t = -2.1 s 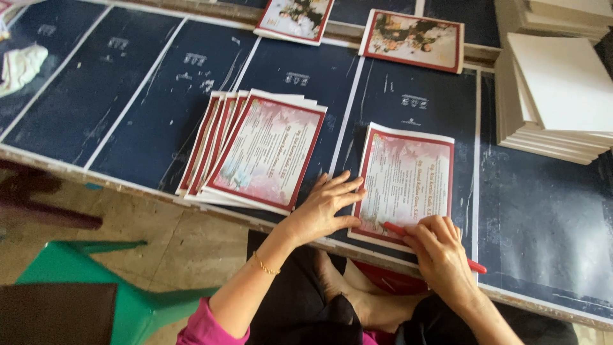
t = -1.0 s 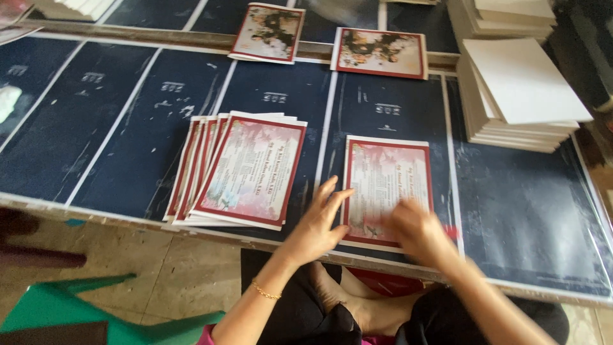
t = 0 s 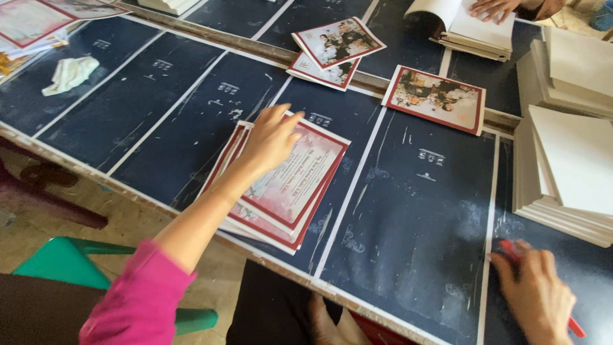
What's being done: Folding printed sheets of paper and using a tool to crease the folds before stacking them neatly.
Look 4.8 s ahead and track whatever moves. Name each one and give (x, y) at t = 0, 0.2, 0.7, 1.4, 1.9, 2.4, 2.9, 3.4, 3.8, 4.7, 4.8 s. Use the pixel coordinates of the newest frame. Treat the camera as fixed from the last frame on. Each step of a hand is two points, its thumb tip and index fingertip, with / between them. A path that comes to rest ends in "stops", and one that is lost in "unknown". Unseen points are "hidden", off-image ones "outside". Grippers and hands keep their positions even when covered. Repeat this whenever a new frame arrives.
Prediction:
red creasing tool: (541, 287) (539, 291) (543, 289) (417, 330) outside outside outside outside outside (486, 312) (484, 311)
red-bordered folded invitation: (323, 69) (323, 69) (327, 63) (445, 262) (467, 288) (464, 271) (474, 268) (484, 262) (488, 278) (493, 278) (488, 275)
red-bordered folded invitation: (338, 43) (338, 43) (354, 40) (363, 102) stops
white insert board: (577, 161) (577, 161) (577, 161) (577, 161) (577, 161) (577, 161) (586, 164) (595, 162) (568, 177) (409, 239) (407, 240)
left hand: (297, 135)/(300, 114) (333, 100)/(339, 98) (343, 67)/(346, 70) (372, 284)/(377, 281) (393, 323)/(396, 309) (331, 276)/(337, 255) (336, 276)/(345, 253) (343, 267)/(362, 249) (357, 244)/(362, 226) (350, 260)/(358, 232) (349, 260)/(358, 229)
right hand: (491, 261)/(518, 244) (498, 261)/(512, 246) (502, 261)/(514, 248) (392, 317)/(386, 293) outside/(415, 337) (586, 333)/outside outside outside outside (442, 296)/(452, 286) (441, 296)/(453, 287)

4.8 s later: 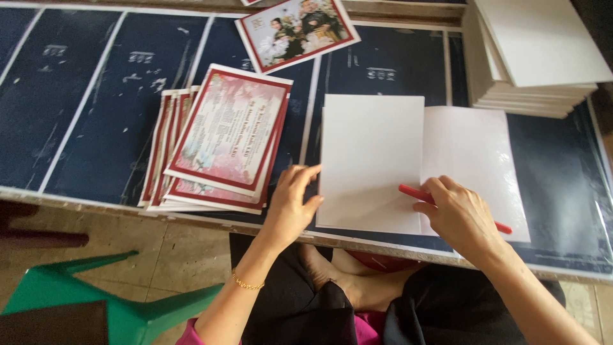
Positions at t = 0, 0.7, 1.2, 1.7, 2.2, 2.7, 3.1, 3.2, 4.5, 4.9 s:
red creasing tool: (455, 208) (444, 213) (463, 278) (424, 231) (432, 202) (402, 209) (401, 207) (401, 206) (422, 138) (435, 211)
red-bordered folded invitation: (441, 171) (419, 174) (443, 182) (377, 167) (379, 170) (371, 169) (372, 169) (372, 168) (372, 173) (372, 174)
white insert board: (371, 163) (356, 175) (369, 188) hidden hidden hidden hidden hidden hidden hidden
left hand: (321, 199)/(321, 167) (329, 218)/(330, 176) (334, 224)/(338, 188) (335, 221)/(340, 184) (337, 223)/(341, 192) (321, 199)/(338, 175) (332, 211)/(338, 182) stops
right hand: (415, 206)/(424, 195) (421, 217)/(417, 205) (455, 261)/(446, 254) (375, 228)/(378, 198) (410, 190)/(399, 191) (355, 222)/(355, 176) (349, 227)/(353, 180) (349, 226)/(353, 180) (400, 129)/(388, 117) (410, 198)/(386, 190)

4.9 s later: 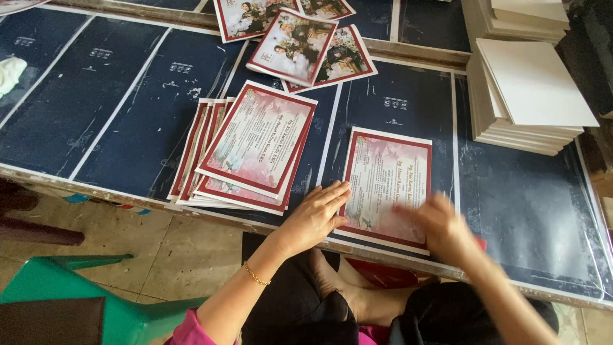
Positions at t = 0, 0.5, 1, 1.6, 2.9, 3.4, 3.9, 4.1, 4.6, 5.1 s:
red creasing tool: (443, 228) (436, 181) (442, 188) (442, 188) (422, 262) (422, 251) (410, 248) (410, 249) (482, 202) (481, 205)
red-bordered folded invitation: (386, 190) (364, 210) (363, 208) (364, 208) (363, 181) (363, 179) (361, 184) (362, 178) (255, 130) (267, 133)
left hand: (346, 223)/(352, 194) (332, 200)/(343, 188) (396, 223)/(379, 188) (397, 221)/(378, 185) (371, 182)/(371, 156) (348, 179)/(333, 149) (331, 164)/(316, 157) (333, 165)/(324, 159) (224, 100)/(222, 92) (256, 57)/(249, 42)
right hand: (420, 215)/(398, 206) (415, 165)/(407, 151) (421, 171)/(415, 158) (421, 171)/(415, 158) (412, 261)/(382, 245) (393, 238)/(392, 220) (389, 245)/(385, 226) (393, 242)/(382, 228) (477, 202)/(477, 192) (474, 205)/(473, 195)

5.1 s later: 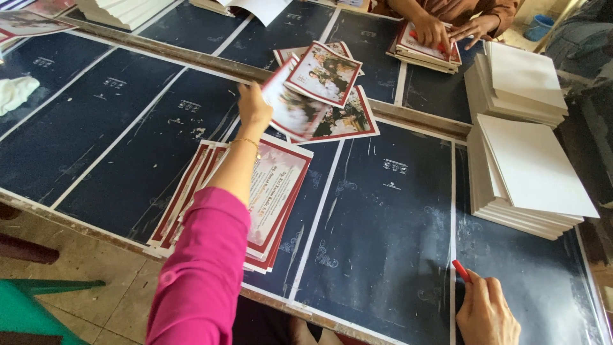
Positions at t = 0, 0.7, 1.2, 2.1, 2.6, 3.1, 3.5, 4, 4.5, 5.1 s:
red creasing tool: (474, 286) (431, 340) outside outside (586, 193) (536, 253) (471, 332) (460, 331) (459, 330) outside
red-bordered folded invitation: (292, 103) (368, 284) (366, 288) (413, 278) (419, 286) (417, 286) (456, 285) (446, 287) (425, 285) (424, 281)
white insert board: (535, 165) (535, 165) (535, 165) (535, 165) (524, 166) (474, 206) (399, 265) (384, 273) (367, 279) (369, 280)
left hand: (261, 104)/(256, 90) outside/(363, 344) (297, 326)/(310, 311) (317, 289)/(321, 265) (318, 286)/(327, 264) (347, 261)/(351, 235) (330, 281)/(339, 254) (323, 287)/(329, 260) (330, 310)/(337, 263) (326, 305)/(336, 264)
right hand: (467, 285)/(466, 273) (403, 318)/(396, 311) outside outside/(557, 341) (544, 195)/(578, 204) unknown

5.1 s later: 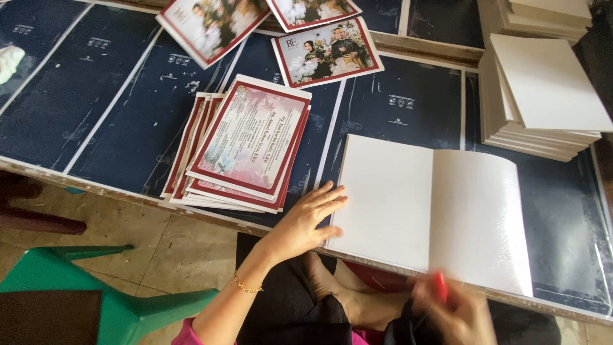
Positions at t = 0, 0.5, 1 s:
red creasing tool: (443, 289) (440, 279) (424, 241)
red-bordered folded invitation: (436, 211) (449, 176) (393, 181)
left hand: (341, 236)/(349, 199) (349, 218)/(358, 191) (341, 210)/(352, 173)
right hand: (423, 287)/(422, 281) (443, 268)/(423, 245) (375, 232)/(379, 202)

